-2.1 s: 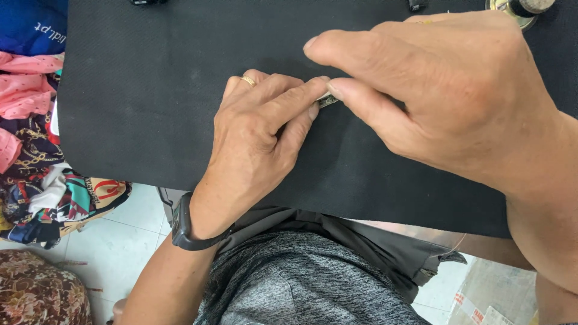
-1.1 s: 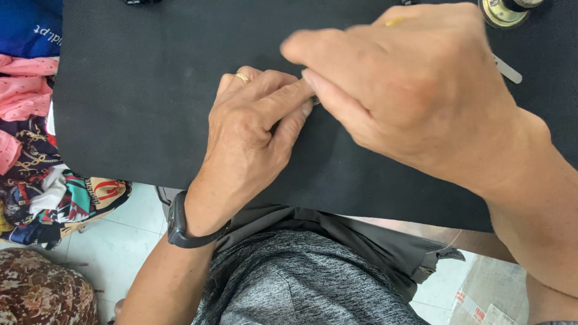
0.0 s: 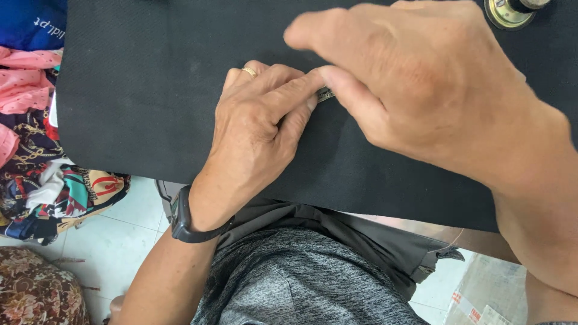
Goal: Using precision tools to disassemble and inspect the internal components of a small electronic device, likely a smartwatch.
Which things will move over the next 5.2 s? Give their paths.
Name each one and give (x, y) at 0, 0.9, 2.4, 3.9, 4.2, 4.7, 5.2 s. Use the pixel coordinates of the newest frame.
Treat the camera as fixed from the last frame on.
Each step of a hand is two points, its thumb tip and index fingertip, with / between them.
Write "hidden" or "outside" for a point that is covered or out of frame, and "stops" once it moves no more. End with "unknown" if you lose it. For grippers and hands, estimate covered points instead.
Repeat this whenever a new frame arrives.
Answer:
small yellow-handled screwdriver: hidden (400, 12) hidden hidden (338, 75) hidden hidden
right hand: (327, 62)/(311, 42) (322, 52)/(319, 55) (321, 62)/(325, 54) (351, 71)/(290, 67) (344, 64)/(310, 53) (337, 66)/(323, 62) (342, 75)/(309, 71)

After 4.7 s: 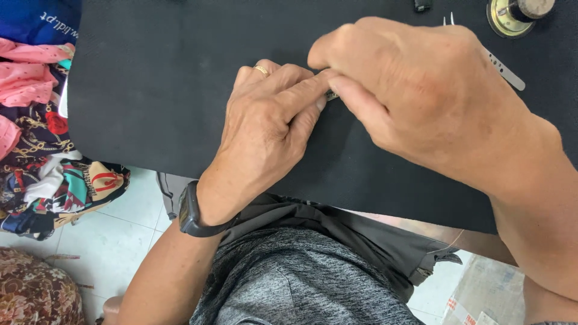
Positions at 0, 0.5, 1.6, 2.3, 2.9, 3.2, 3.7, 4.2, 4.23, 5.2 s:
small yellow-handled screwdriver: hidden hidden hidden hidden (415, 26) (420, 29) (409, 32) (396, 36) (397, 34) hidden
left hand: (320, 91)/(338, 78) (322, 94)/(339, 76) (323, 93)/(339, 75) (322, 93)/(339, 75) (325, 91)/(335, 85) (324, 92)/(337, 80) (323, 91)/(338, 75) (321, 93)/(331, 93) (321, 93)/(333, 88) (323, 91)/(345, 71)
right hand: (344, 66)/(331, 62) (349, 75)/(318, 69) (351, 70)/(334, 70) (357, 72)/(323, 70) (326, 61)/(352, 67) (337, 53)/(350, 71) (339, 58)/(331, 43) (360, 78)/(293, 74) (354, 74)/(300, 69) (362, 69)/(328, 60)

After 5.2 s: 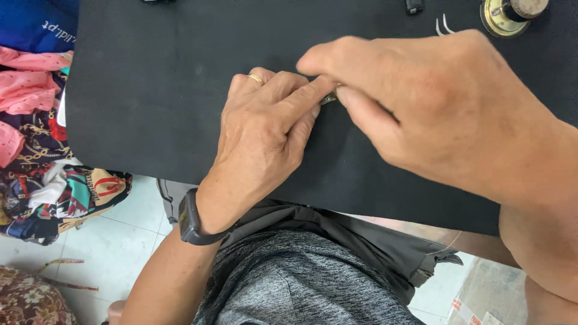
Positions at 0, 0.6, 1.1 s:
left hand: (315, 96)/(336, 76) (320, 105)/(331, 82) (320, 112)/(333, 77)
right hand: (352, 74)/(317, 66) (340, 63)/(339, 66) (354, 76)/(315, 64)

